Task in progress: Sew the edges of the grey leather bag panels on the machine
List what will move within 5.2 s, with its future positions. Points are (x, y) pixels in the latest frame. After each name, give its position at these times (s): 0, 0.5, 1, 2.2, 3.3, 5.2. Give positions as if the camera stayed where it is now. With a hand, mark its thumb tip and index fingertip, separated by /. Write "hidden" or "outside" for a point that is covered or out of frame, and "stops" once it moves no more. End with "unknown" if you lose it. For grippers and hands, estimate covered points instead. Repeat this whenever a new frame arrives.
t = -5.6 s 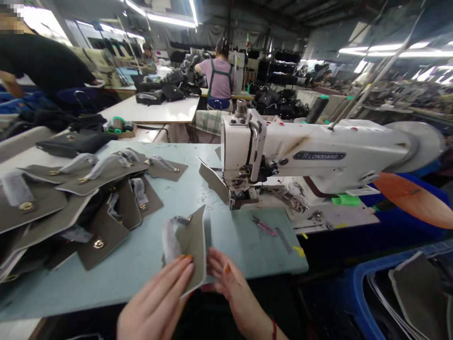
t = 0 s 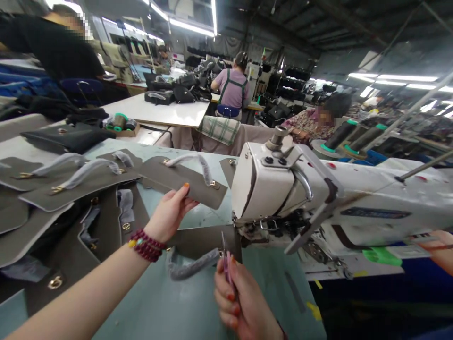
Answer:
grey leather panel with wrapped handle: (198, 247) (198, 247) (198, 247) (194, 248) (193, 249) (207, 246)
pink thread snips: (226, 262) (218, 257) (261, 263) (280, 267) stops
right hand: (233, 255)/(220, 270) (224, 258)/(213, 272) (261, 267)/(257, 259) (248, 252)/(231, 266) (238, 256)/(227, 263) (236, 237)/(235, 260)

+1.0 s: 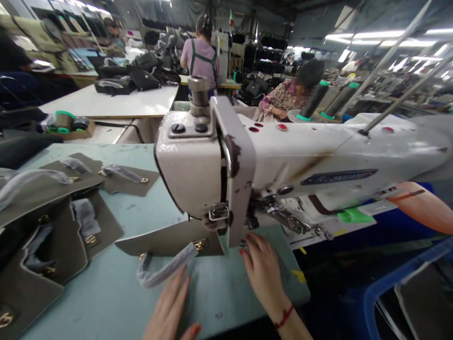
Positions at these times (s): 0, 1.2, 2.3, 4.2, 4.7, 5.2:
grey leather panel with wrapped handle: (170, 246) (159, 250) (159, 251) (177, 243) (173, 246) (171, 237)
pink thread snips: (244, 246) (257, 248) stops
left hand: (188, 297)/(184, 268) (197, 243)/(195, 233) (198, 245)/(189, 236) (202, 250)/(213, 251) (207, 238)/(206, 256) (206, 230)/(202, 248)
right hand: (245, 249)/(241, 241) (224, 240)/(209, 257) (213, 246)/(205, 255) (211, 227)/(212, 250) (214, 234)/(213, 248) (211, 226)/(210, 245)

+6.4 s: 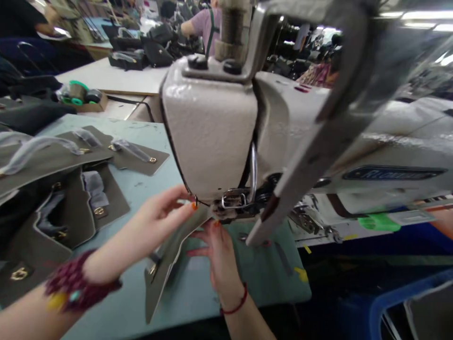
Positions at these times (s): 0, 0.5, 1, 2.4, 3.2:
grey leather panel with wrapped handle: (173, 247) (173, 246) (194, 280) (204, 274) (201, 247)
right hand: (214, 220)/(197, 219) (204, 216)/(198, 232) (213, 222)/(214, 240) (220, 251)/(215, 270) (217, 223)/(216, 244)

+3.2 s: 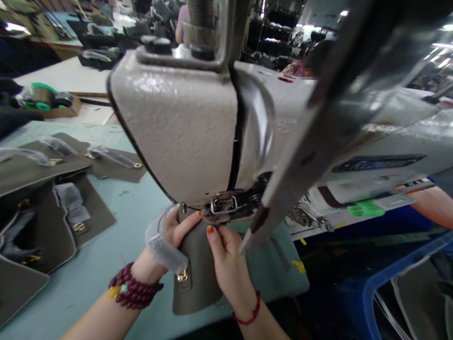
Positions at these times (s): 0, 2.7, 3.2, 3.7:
grey leather panel with wrapped handle: (196, 253) (174, 231) (178, 233) (195, 241)
right hand: (211, 225)/(211, 247) (200, 219)/(193, 240) (200, 222)/(193, 239) (211, 223)/(211, 241)

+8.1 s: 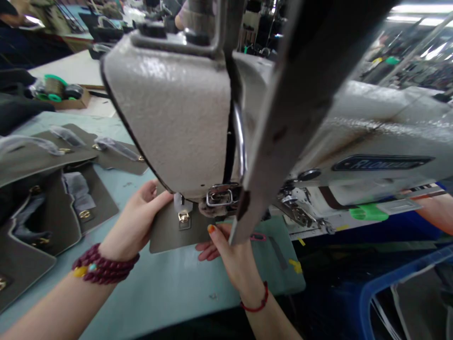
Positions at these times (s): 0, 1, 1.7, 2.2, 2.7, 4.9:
grey leather panel with wrapped handle: (180, 217) (188, 223) (187, 224) (185, 225) (182, 223) (172, 223)
left hand: (175, 197)/(175, 187) (181, 224)/(200, 223) (193, 230)/(186, 257) (204, 233)/(198, 259) (202, 233)/(202, 252) unknown
right hand: (208, 224)/(207, 242) (212, 228)/(201, 255) (205, 229)/(204, 250) (209, 226)/(209, 248) (208, 233)/(209, 250) (219, 232)/(218, 246)

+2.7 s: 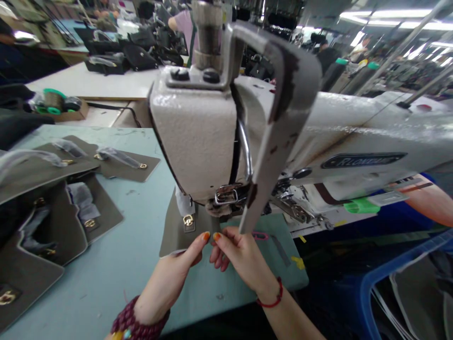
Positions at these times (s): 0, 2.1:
grey leather panel with wrapped handle: (188, 225) (178, 226)
right hand: (214, 232)/(215, 250) (224, 231)/(223, 245)

